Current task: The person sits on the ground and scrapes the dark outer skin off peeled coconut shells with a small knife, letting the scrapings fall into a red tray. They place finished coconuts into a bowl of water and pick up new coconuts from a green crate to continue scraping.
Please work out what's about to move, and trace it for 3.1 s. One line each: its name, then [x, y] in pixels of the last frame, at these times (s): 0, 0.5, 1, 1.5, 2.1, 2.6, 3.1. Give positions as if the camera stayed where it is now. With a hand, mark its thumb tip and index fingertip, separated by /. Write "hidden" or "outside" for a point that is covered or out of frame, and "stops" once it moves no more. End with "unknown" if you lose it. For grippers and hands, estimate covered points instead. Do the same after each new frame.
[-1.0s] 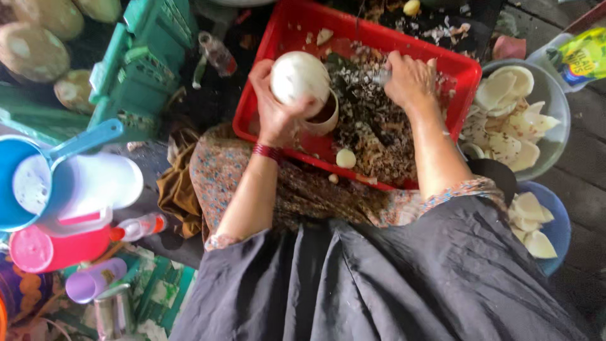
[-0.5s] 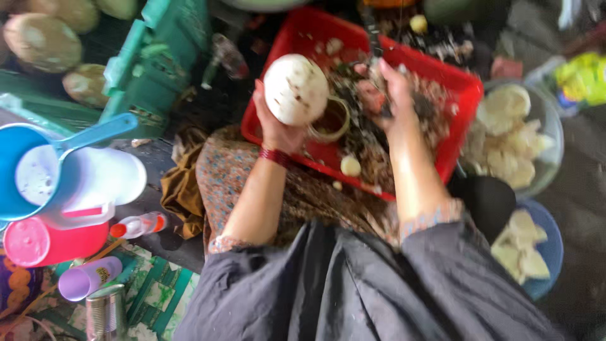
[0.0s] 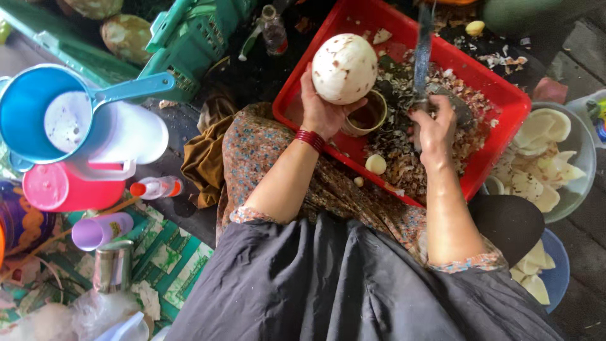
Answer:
white peeled coconut: [344, 68] [337, 67] [342, 70] [353, 80] [340, 75] [340, 76] [344, 80]
large knife with grey handle: [421, 62] [383, 77] [448, 88] [385, 100] [356, 76] [347, 72] [352, 73]
left hand: [305, 66]/[342, 57] [297, 65]/[334, 54] [301, 63]/[333, 51] [309, 58]/[345, 51] [302, 65]/[326, 54] [303, 62]/[332, 54] [312, 64]/[343, 59]
right hand: [414, 114]/[421, 105] [390, 125]/[386, 111] [409, 134]/[427, 114] [381, 132]/[383, 117] [362, 133]/[361, 133] [360, 127]/[355, 121] [373, 109]/[380, 107]

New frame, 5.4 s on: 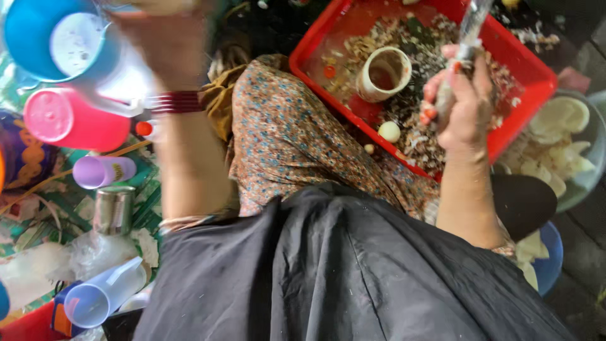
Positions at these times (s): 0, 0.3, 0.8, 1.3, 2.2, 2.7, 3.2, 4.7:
white peeled coconut: hidden [369, 23] [373, 36] [361, 15] [373, 92] [406, 48] [412, 22] outside
large knife with grey handle: [471, 28] [415, 56] [382, 35] [386, 23] [436, 34] stops
white split-off coconut half: hidden hidden hidden hidden [443, 97] [406, 54] [415, 16] outside
left hand: [138, 3]/outside [317, 2]/outside [338, 17]/[366, 2] [325, 9]/outside [360, 87]/[392, 57] [377, 30]/outside [387, 46]/outside outside
right hand: [453, 71]/[445, 58] [405, 98]/[398, 93] [377, 94]/[376, 97] [391, 73]/[400, 73] [471, 105]/[449, 58] [421, 63]/[430, 43] [421, 50]/outside outside

